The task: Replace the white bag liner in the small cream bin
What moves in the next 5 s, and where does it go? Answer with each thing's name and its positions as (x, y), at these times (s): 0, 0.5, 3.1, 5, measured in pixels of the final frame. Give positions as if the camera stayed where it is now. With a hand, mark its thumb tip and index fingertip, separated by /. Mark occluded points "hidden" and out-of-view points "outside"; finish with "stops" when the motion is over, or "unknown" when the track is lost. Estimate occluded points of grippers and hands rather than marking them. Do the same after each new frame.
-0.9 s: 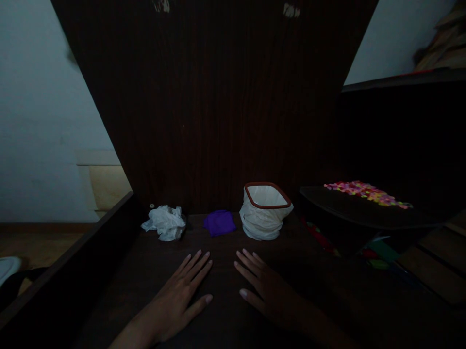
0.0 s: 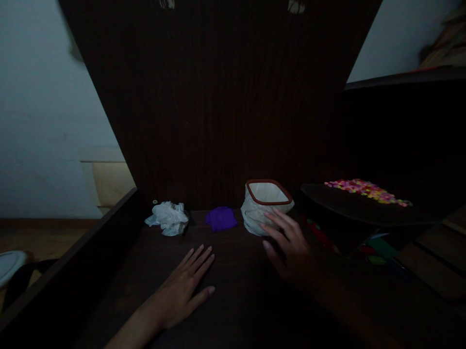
small cream bin: (262, 212) (262, 212) (216, 285) (216, 283)
white bag liner: (264, 208) (262, 209) (215, 275) (217, 274)
red-brown bin rim ring: (269, 192) (267, 192) (240, 223) (271, 227)
left hand: (211, 290)/(219, 256) (212, 289)/(218, 257) (209, 335)/(206, 250) (207, 344)/(209, 254)
right hand: (266, 242)/(258, 225) (271, 209)/(264, 205) (236, 260)/(226, 254) (265, 252)/(257, 239)

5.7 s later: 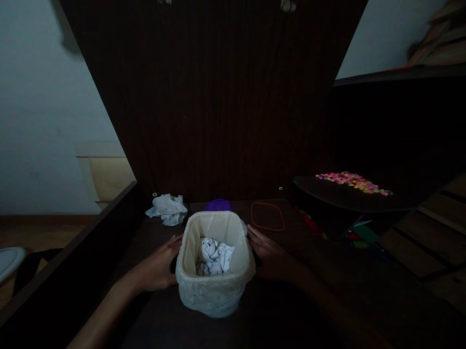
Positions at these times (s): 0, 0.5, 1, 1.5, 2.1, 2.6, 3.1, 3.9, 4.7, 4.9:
white bag liner: (215, 262) (215, 260) (214, 261) (213, 254) (213, 247) (213, 245) (219, 243) (222, 235) (216, 219) (215, 223)
left hand: (190, 282)/(201, 255) (197, 273)/(201, 262) (179, 268)/(185, 254) (159, 263)/(177, 223) (185, 282)/(176, 210) (200, 282)/(185, 209) (201, 270)/(198, 232) (198, 234)/(189, 256) (192, 171)/(192, 171) (184, 178)/(172, 185)
right hand: (245, 272)/(240, 235) (239, 260)/(234, 256) (251, 256)/(244, 256) (264, 256)/(255, 233) (244, 280)/(246, 217) (240, 270)/(244, 211) (243, 268)/(243, 213) (235, 208)/(231, 208) (236, 169)/(235, 172) (247, 169)/(248, 181)

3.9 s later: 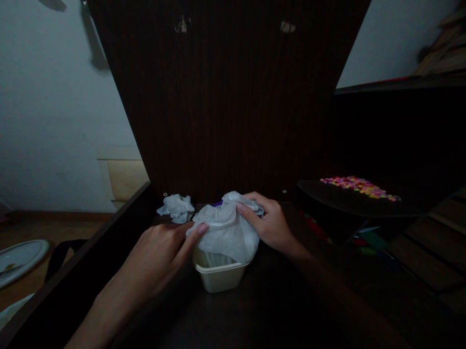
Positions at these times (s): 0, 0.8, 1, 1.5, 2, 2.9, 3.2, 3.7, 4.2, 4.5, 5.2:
white bag liner: (226, 231) (221, 217) (220, 221) (221, 220) (225, 219) (229, 208) (230, 209) (231, 211) (235, 214) (237, 213) (235, 222)
left hand: (205, 228)/(197, 247) (200, 174)/(200, 173) (193, 179)/(182, 186) (201, 179)/(204, 183) (221, 187)/(218, 170) (223, 194)/(218, 157) (226, 204)/(233, 166) (224, 203)/(225, 175) (236, 210)/(222, 215) (248, 229)/(240, 213) (236, 228)/(221, 237)
right hand: (238, 206)/(235, 207) (240, 172)/(239, 175) (250, 172)/(251, 183) (236, 199)/(235, 220) (215, 199)/(213, 186) unknown

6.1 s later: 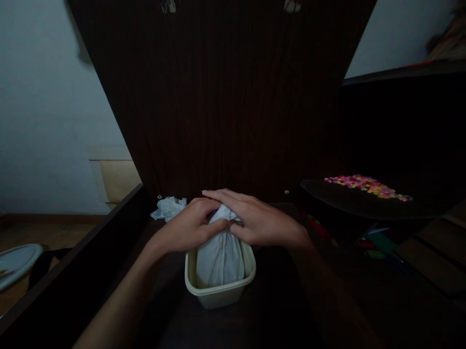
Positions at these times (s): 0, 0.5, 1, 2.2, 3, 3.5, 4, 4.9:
white bag liner: (221, 247) (225, 246) (228, 247) (242, 251) (220, 252) (223, 251) (226, 243) (226, 252)
left hand: (228, 220)/(227, 224) (222, 223)/(223, 226) (231, 221)/(221, 201) (261, 226)/(251, 238) (236, 234)/(243, 217) (230, 235)/(241, 231) (237, 252)/(253, 257) (214, 270)/(242, 262)
right hand: (233, 224)/(201, 194) (234, 229)/(217, 204) (232, 205)/(225, 197) (221, 195)/(210, 191) (235, 210)/(234, 194) (246, 208)/(240, 193) (229, 207)/(231, 188) (230, 221)/(226, 193)

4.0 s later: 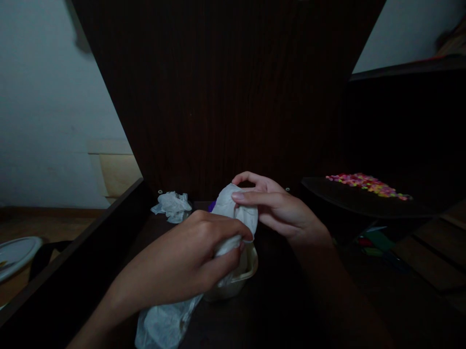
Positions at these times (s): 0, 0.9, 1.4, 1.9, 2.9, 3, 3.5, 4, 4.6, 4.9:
white bag liner: (229, 238) (230, 246) (221, 241) (222, 240) (224, 240) (224, 240) (222, 239) stops
left hand: (240, 246)/(256, 252) (217, 263)/(245, 256) (187, 238)/(202, 250) (195, 204)/(200, 207) (223, 199)/(215, 191) (224, 201)/(225, 203) (230, 218)/(233, 211) (224, 212)/(224, 211) (213, 203)/(208, 203) (217, 207)/(212, 192)
right hand: (233, 201)/(234, 183) (234, 215)/(229, 188) (240, 220)/(233, 190) (228, 227)/(223, 202) (229, 219)/(221, 199) (230, 216)/(221, 200) (224, 211)/(220, 197) (223, 209)/(224, 193) (219, 213)/(220, 200) (225, 208)/(225, 194)

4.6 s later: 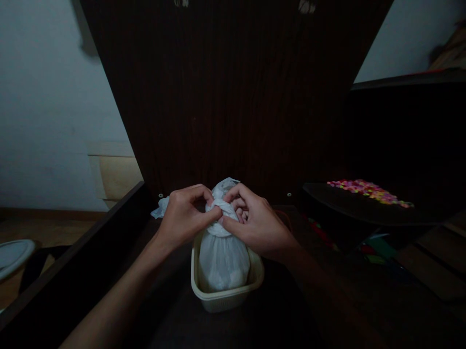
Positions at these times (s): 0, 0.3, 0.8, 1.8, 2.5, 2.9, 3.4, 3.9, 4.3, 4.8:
left hand: (217, 208)/(213, 209) (221, 213)/(217, 198) (223, 211)/(209, 191) (224, 222)/(211, 197) (215, 209)/(214, 204) (221, 215)/(221, 211) (225, 219)/(227, 205) (227, 219)/(216, 196) (224, 215)/(224, 200) (225, 217)/(226, 205)
right hand: (224, 219)/(225, 206) (230, 214)/(230, 199) (229, 214)/(221, 205) (231, 214)/(215, 203) (230, 220)/(227, 202) (234, 219)/(226, 207) (235, 216)/(228, 200) (233, 211)/(226, 196) (234, 213)/(233, 198) (232, 219)/(227, 208)

